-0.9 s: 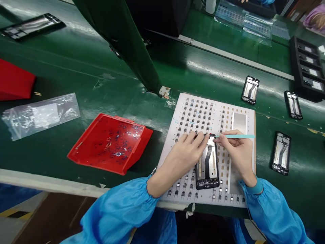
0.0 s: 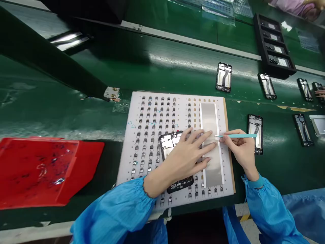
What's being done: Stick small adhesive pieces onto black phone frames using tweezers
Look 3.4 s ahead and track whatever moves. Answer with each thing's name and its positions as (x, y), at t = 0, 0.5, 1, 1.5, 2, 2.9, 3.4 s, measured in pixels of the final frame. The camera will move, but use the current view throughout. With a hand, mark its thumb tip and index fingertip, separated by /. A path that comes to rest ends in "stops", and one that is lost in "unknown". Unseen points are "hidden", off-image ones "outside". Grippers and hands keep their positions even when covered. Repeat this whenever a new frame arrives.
teal tweezers: (238, 136) (239, 137) (197, 128) (198, 129) (197, 132) (195, 138) (196, 140)
left hand: (209, 157)/(216, 145) (205, 158)/(214, 145) (162, 143)/(172, 135) (163, 143)/(171, 134) (164, 143)/(173, 133) (166, 143)/(175, 133) (168, 144)/(177, 132)
right hand: (223, 136)/(225, 136) (220, 136)/(223, 137) (179, 133)/(183, 132) (179, 133)/(183, 132) (181, 136)/(182, 136) (181, 139)/(178, 138) (182, 141)/(179, 139)

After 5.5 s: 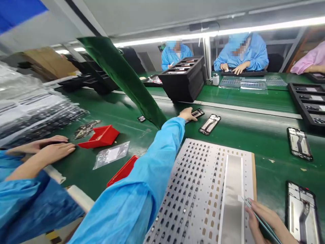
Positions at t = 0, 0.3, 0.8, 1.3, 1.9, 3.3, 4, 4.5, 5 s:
teal tweezers: hidden (280, 227) (236, 185) (235, 184) (225, 209) (218, 189) (264, 198) (263, 205) (259, 206)
black phone frame: (197, 114) (201, 110) (195, 219) (190, 215) (184, 220) (193, 222) stops
left hand: (198, 115)/(194, 111) (198, 124)/(194, 112) (193, 237)/(210, 226) (183, 195)/(191, 182) (192, 199)/(195, 205) (186, 192)/(199, 184) (212, 202)/(224, 196) (225, 216)/(237, 209) (219, 215)/(231, 207)

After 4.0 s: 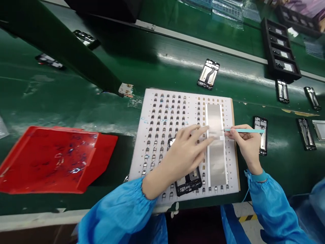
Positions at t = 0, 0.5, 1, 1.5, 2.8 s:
teal tweezers: (245, 131) (242, 136) (242, 136) (206, 130) (205, 135)
left hand: (200, 147)/(211, 139) (213, 152)/(220, 145) (209, 154)/(218, 145) (173, 142)/(183, 136) (173, 143)/(184, 137)
right hand: (230, 130)/(232, 131) (228, 136)/(228, 136) (227, 137)/(227, 137) (187, 136)/(192, 135) (190, 139)/(189, 139)

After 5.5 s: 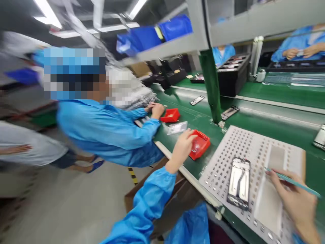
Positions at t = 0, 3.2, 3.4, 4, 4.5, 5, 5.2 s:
teal tweezers: (294, 182) hidden (314, 187) (301, 176) (281, 160) (282, 160) (278, 162)
black phone frame: (239, 182) hidden (237, 183) (238, 179) (237, 178) (237, 175) (236, 175)

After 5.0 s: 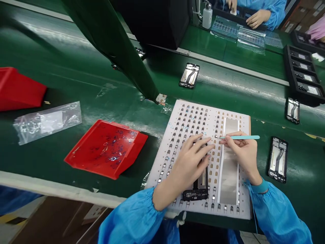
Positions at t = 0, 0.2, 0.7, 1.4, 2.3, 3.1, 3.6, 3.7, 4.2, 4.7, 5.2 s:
teal tweezers: (241, 138) (241, 147) (238, 168) (222, 146) (222, 145) (260, 157) (257, 156) (257, 156) (233, 141) (223, 142) (222, 142)
left hand: (208, 153)/(215, 147) (205, 149)/(211, 144) (199, 157)/(201, 164) (102, 149)/(105, 142) (191, 154)/(198, 144) (228, 171)/(236, 161) (226, 167)/(235, 159) (226, 168)/(235, 159) (192, 148)/(200, 144) stops
right hand: (225, 136)/(227, 138) (224, 147)/(225, 148) (214, 166)/(215, 162) (206, 146)/(207, 145) (206, 145)/(208, 145) (245, 154)/(246, 153) (241, 152)/(241, 153) (241, 153)/(241, 154) (216, 145)/(218, 145) (205, 144)/(208, 143) (205, 144)/(207, 143)

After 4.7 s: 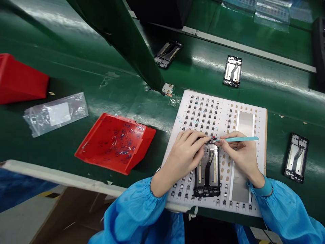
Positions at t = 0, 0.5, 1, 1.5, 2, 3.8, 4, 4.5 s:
teal tweezers: (238, 139) (237, 139) (235, 142) (235, 148) (233, 150) hidden (299, 172) (257, 128)
black phone frame: (207, 168) (207, 169) (207, 169) (207, 169) (207, 169) (177, 57) stops
black phone frame: (168, 54) (168, 54) (168, 54) (168, 54) (168, 54) (201, 57) (209, 56) (215, 166)
left hand: (202, 145)/(211, 139) (203, 146)/(213, 140) (203, 145)/(212, 139) (203, 145)/(212, 138) (203, 145)/(213, 139) (207, 65)/(194, 49) (213, 72)/(202, 49) (212, 173)/(231, 181)
right hand: (218, 141)/(221, 140) (218, 141)/(220, 140) (219, 143)/(218, 142) (219, 145)/(217, 145) (219, 146)/(215, 145) unknown

